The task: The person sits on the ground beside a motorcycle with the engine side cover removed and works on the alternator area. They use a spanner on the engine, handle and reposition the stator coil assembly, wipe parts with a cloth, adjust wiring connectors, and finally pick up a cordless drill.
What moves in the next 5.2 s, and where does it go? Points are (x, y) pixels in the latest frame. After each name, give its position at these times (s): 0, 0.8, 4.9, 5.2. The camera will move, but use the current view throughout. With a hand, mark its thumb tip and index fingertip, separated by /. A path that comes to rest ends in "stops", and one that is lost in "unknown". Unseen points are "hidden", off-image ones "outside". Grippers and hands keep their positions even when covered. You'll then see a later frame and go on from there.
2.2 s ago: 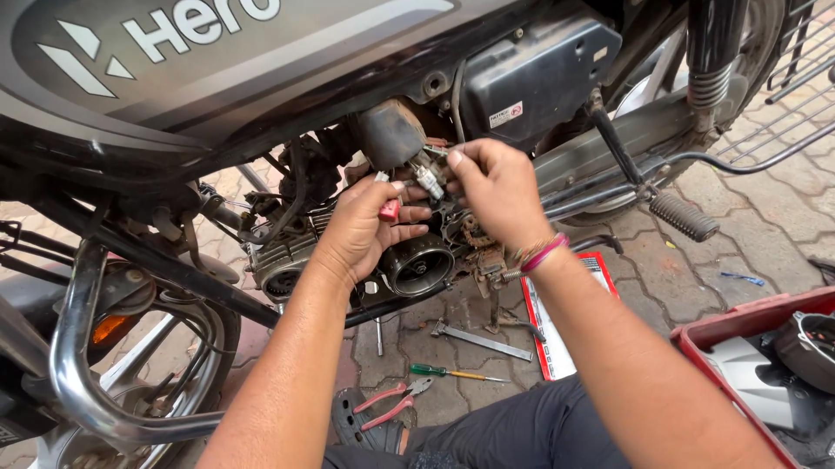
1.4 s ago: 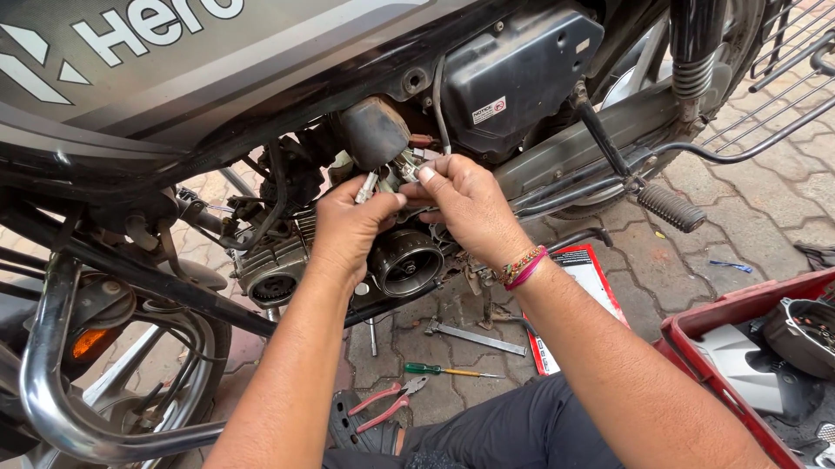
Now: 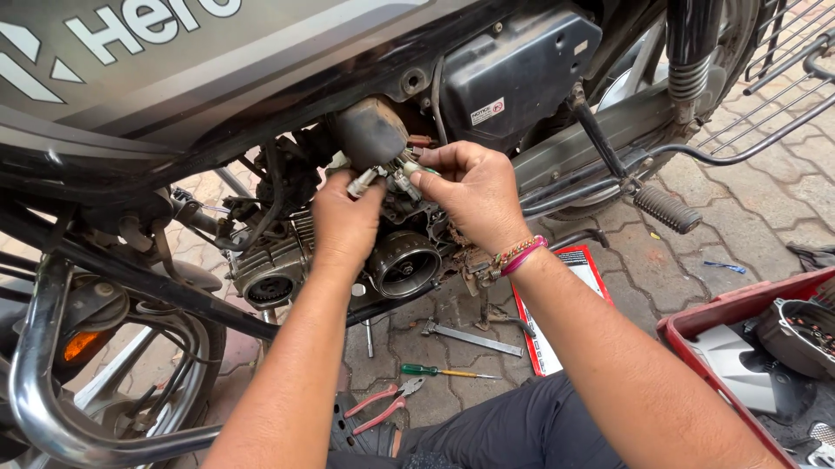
engine side cover with copper stator coil: (800, 339) (800, 339) (766, 327) (703, 360)
bunch of white wiring connectors: (389, 179) (407, 170) hidden hidden
left hand: (382, 185)/(378, 181) (391, 166)/(403, 168) unknown
right hand: (415, 172)/(421, 158) (405, 189)/(414, 170) (806, 399)/(797, 389) (777, 441)/(767, 408)

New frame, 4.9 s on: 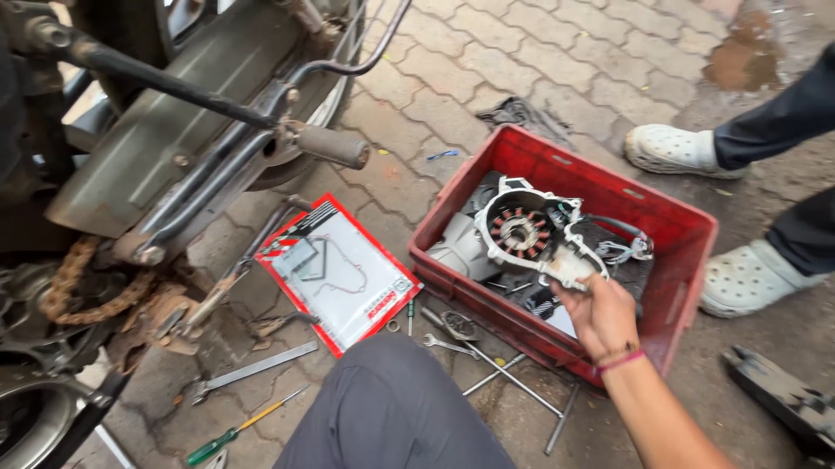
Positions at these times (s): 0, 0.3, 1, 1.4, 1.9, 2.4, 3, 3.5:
engine side cover with copper stator coil: (535, 234) (493, 324) outside outside outside outside outside outside
right hand: (587, 275)/(578, 268) (581, 361)/(563, 326) outside outside outside outside (267, 463)/(279, 442) outside

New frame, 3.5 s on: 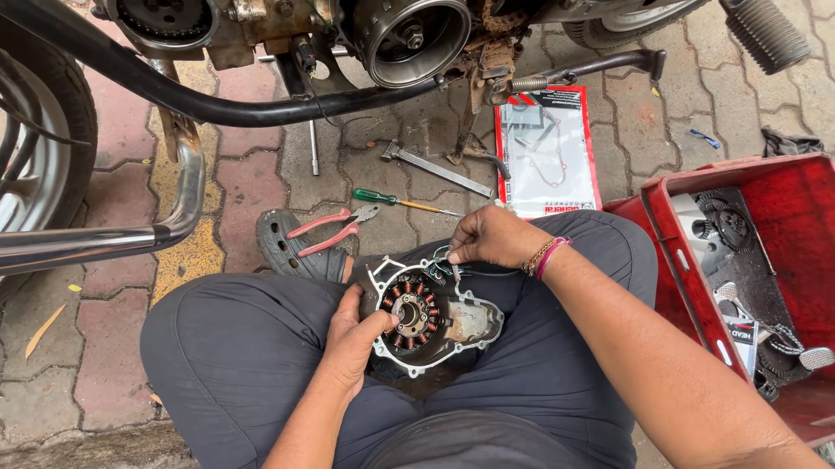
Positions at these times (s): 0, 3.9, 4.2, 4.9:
right hand: (451, 260)/(456, 254) (430, 156)/(438, 145) (489, 209)/(486, 195) (504, 196)/(494, 188)

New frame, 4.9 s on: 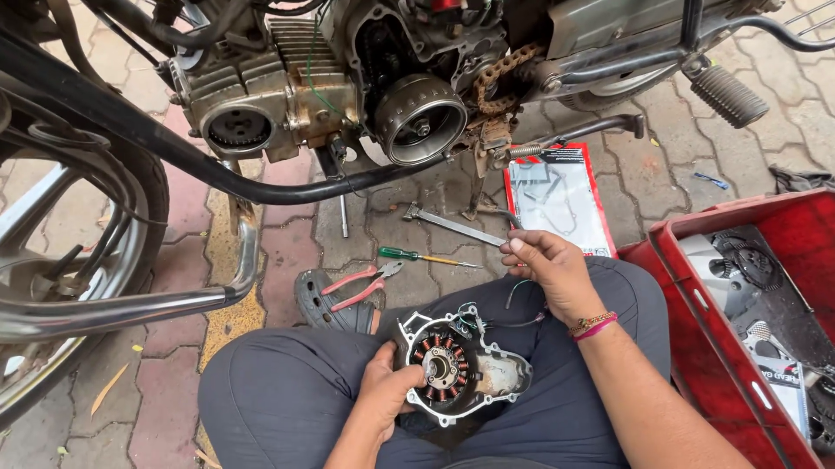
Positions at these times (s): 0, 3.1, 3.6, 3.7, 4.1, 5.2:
engine side cover with copper stator coil: (457, 367) hidden (143, 436) stops
right hand: (518, 244)/(509, 236) (541, 265)/(523, 260) (535, 270)/(518, 265) (532, 273)/(516, 268) (528, 275)/(514, 270) (516, 121)/(539, 95)

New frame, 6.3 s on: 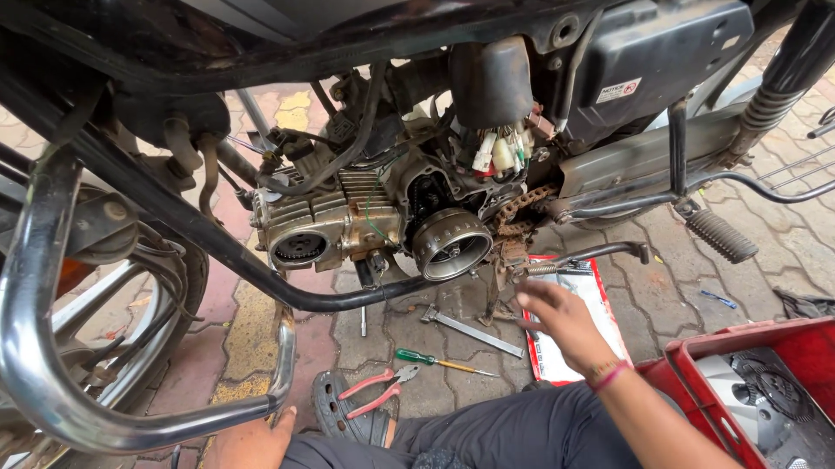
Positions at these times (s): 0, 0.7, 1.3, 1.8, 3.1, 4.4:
left hand: (288, 412)/(260, 407) (305, 425)/(276, 433) (331, 434)/(305, 433) (360, 453)/(325, 441) (401, 461)/(395, 445) (407, 456)/(400, 441)
right hand: (522, 298)/(521, 283) (518, 361)/(521, 348) stops

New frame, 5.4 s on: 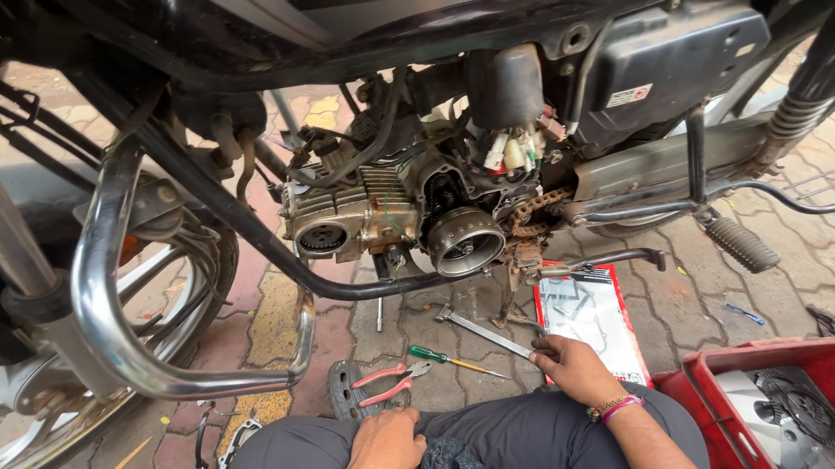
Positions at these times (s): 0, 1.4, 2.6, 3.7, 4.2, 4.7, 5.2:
dark blue cloth rag: (441, 453) (441, 453) (441, 453) (464, 446) (534, 368) (484, 264) (522, 269)
left hand: (419, 443)/(411, 424) (460, 227)/(448, 251) (462, 434)/(434, 405) (437, 415)/(444, 417) (519, 463)/(505, 426) (483, 433)/(469, 416) (493, 435)/(472, 417)
right hand: (532, 356)/(535, 345) (536, 357)/(535, 346) (536, 351)/(539, 341) outside/(479, 448) (559, 315)/(550, 317) (464, 220)/(481, 193) (527, 211)/(524, 196)

